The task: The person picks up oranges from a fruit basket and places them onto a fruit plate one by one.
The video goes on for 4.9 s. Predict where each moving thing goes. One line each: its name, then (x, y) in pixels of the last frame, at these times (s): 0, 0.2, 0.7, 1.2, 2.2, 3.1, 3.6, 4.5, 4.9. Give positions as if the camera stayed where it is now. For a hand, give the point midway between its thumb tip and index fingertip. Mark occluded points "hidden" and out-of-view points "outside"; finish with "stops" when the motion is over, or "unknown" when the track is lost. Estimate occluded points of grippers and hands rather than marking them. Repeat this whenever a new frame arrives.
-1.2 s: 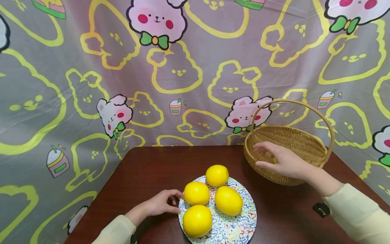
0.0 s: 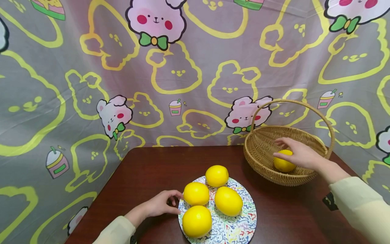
yellow orange: (285, 161) (285, 161) (285, 161) (285, 160) (285, 161) (287, 166) (284, 167) (282, 160) (279, 154)
right hand: (275, 148) (277, 148) (276, 149) (275, 148) (278, 157) (282, 165) (280, 167) (278, 159) (276, 154)

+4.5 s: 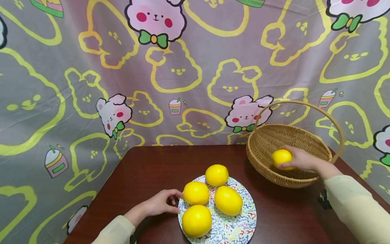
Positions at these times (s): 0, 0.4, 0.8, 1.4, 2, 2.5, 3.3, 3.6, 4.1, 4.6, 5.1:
yellow orange: (283, 159) (280, 154) (280, 150) (277, 147) (276, 152) (266, 162) (256, 195) (251, 206) (245, 223) (240, 225) (237, 223)
right hand: (278, 158) (276, 153) (276, 150) (273, 147) (271, 151) (261, 162) (250, 197) (245, 208) (239, 224) (234, 228) (231, 224)

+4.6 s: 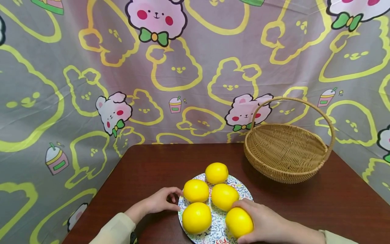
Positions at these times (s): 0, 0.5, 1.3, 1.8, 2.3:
right hand: (234, 225) (231, 222) (234, 219) (240, 210) (248, 202)

